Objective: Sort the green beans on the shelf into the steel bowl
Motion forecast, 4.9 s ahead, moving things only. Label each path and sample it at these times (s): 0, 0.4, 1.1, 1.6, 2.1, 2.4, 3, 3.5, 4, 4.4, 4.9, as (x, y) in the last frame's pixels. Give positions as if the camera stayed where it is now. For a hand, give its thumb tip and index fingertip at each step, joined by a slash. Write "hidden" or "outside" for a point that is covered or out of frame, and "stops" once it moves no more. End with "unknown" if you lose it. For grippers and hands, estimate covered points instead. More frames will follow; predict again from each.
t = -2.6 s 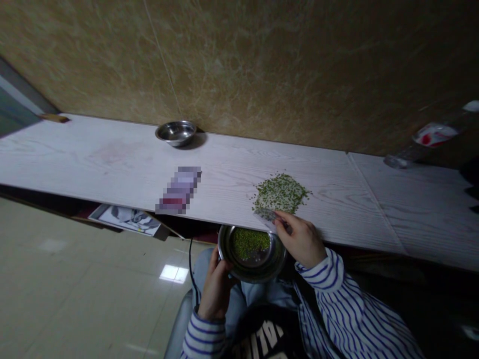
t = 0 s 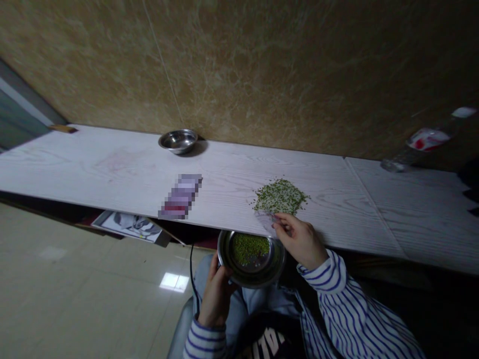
large steel bowl with green beans: (251, 257) (250, 257) (250, 256) (247, 255) (246, 255) (246, 255) (246, 254) (246, 254) (245, 255) (244, 253) (233, 251)
clear plastic protractor scraper: (266, 221) (262, 212) (267, 205) (264, 205) (262, 203) (264, 206) (267, 210) (265, 208) (264, 208) (264, 205) (251, 200)
left hand: (231, 266)/(226, 246) (231, 265)/(224, 245) (229, 264)/(224, 244) (227, 263)/(222, 244) (226, 263)/(221, 244) (226, 263)/(222, 244) (226, 263)/(221, 244) (227, 262)/(221, 244) (225, 262)/(221, 244) (224, 261)/(219, 243) (213, 258)/(208, 241)
right hand: (277, 224)/(272, 216) (269, 218)/(265, 210) (272, 210)/(271, 203) (269, 208)/(267, 200) (267, 207)/(264, 200) (271, 210)/(268, 202) (274, 214)/(271, 206) (271, 213)/(268, 204) (270, 212)/(267, 204) (270, 209)/(267, 201) (262, 203)/(258, 196)

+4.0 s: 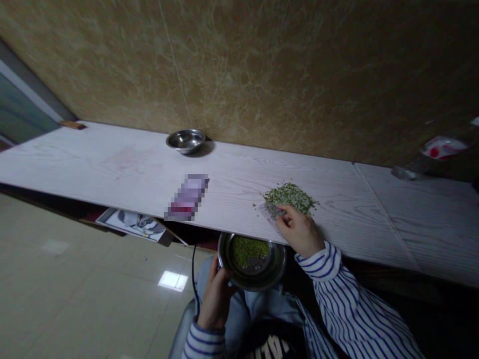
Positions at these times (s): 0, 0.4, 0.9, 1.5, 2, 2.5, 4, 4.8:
large steel bowl with green beans: (251, 260) (250, 259) (239, 256) (238, 254) (235, 253) (236, 254) (270, 277) (279, 272)
clear plastic protractor scraper: (272, 212) (272, 210) (259, 204) (256, 203) (248, 204) (241, 208) (315, 222) (290, 222)
left hand: (232, 267)/(226, 248) (230, 266)/(225, 247) (219, 262)/(213, 244) (217, 262)/(212, 243) (215, 261)/(210, 242) (215, 262)/(211, 242) (247, 278)/(240, 260) (258, 270)/(248, 253)
right hand: (279, 217)/(276, 209) (278, 214)/(275, 206) (270, 207)/(266, 200) (266, 204)/(262, 198) (259, 205)/(254, 198) (252, 207)/(246, 202) (323, 224)/(317, 213) (305, 223)/(296, 216)

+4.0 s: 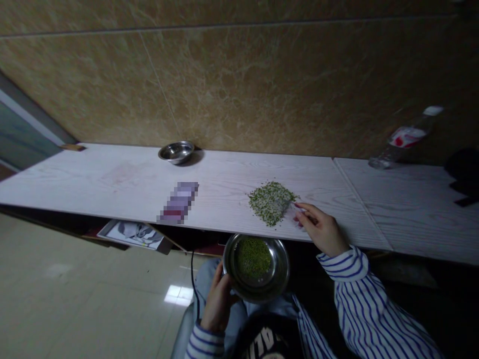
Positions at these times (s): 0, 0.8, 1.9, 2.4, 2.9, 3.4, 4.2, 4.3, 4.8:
large steel bowl with green beans: (256, 267) (265, 262) (269, 262) stops
clear plastic protractor scraper: (292, 212) (271, 215) (277, 205) (281, 203) (280, 212) (296, 214) (296, 219) stops
left hand: (234, 269)/(229, 255) (244, 261)/(238, 248) (247, 264)/(240, 248) (248, 264)/(241, 248) (250, 264)/(242, 247) (251, 265)/(244, 248) stops
right hand: (297, 214)/(293, 205) (283, 215)/(276, 209) (289, 205)/(282, 199) (292, 204)/(285, 198) (293, 212)/(285, 207) (308, 215)/(301, 210) (310, 219)/(302, 214) stops

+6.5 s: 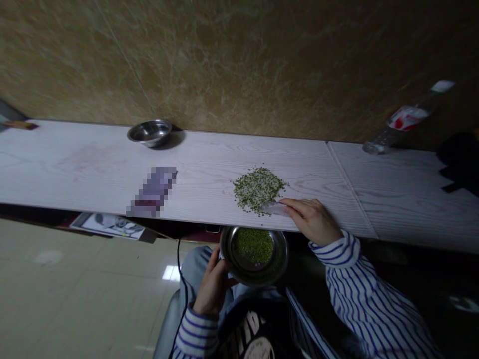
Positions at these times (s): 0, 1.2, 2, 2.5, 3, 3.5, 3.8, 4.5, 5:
clear plastic protractor scraper: (276, 208) (272, 211) (262, 217) (271, 215) (273, 212) (270, 210) (273, 200) (267, 210) (274, 216)
right hand: (287, 209)/(279, 203) (286, 211)/(277, 204) (276, 216)/(267, 209) (284, 217)/(277, 209) (285, 211)/(279, 204) (281, 210)/(274, 202) (283, 203)/(277, 195) (278, 210)/(271, 203) (289, 217)/(282, 209)

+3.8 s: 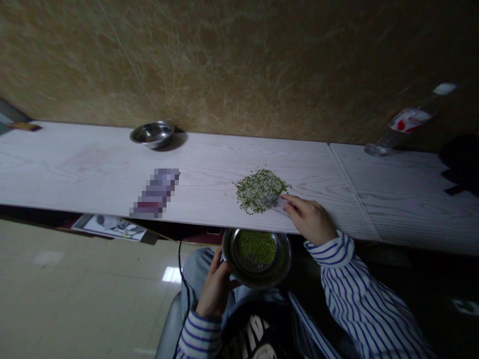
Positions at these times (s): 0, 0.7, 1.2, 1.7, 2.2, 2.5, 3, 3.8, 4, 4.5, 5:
large steel bowl with green beans: (257, 256) (258, 257) (257, 256) (258, 256) (257, 256) (256, 256) (256, 256) (256, 257) (255, 256) (239, 253) (247, 259)
clear plastic protractor scraper: (276, 202) (270, 212) (277, 219) (274, 220) (270, 218) (270, 216) (268, 215) (257, 220) (258, 217) (242, 222) (273, 215)
left hand: (233, 263)/(228, 242) (234, 262)/(230, 243) (235, 261)/(230, 242) (235, 261)/(230, 242) (234, 262)/(230, 243) (232, 261)/(228, 243) (232, 262)/(229, 243) (232, 262)/(227, 241) (232, 262)/(227, 242) (217, 264)/(212, 243) (223, 268)/(219, 248)
right hand: (286, 205)/(280, 197) (282, 213)/(274, 205) (292, 220)/(285, 211) (289, 221)/(281, 214) (284, 218)/(276, 211) (283, 216)/(275, 208) (281, 216)/(273, 208) (270, 220)/(263, 213) (271, 219)/(264, 211) (254, 220)/(246, 214) (287, 218)/(281, 209)

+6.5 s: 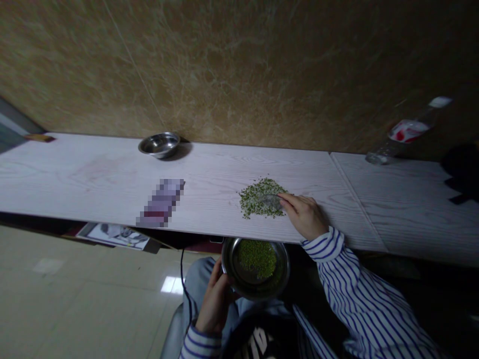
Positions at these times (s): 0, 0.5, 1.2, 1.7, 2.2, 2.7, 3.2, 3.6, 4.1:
clear plastic protractor scraper: (272, 201) (266, 209) (278, 217) (287, 220) (284, 222) (280, 223) (278, 223) (276, 223) (273, 223)
right hand: (282, 202)/(276, 196) (278, 209)/(272, 204) (292, 219)/(285, 212) (301, 222)/(295, 215) (298, 225)/(292, 218) (294, 224)/(287, 217) (291, 224)/(284, 218) (288, 224)/(281, 217) (286, 224)/(279, 217)

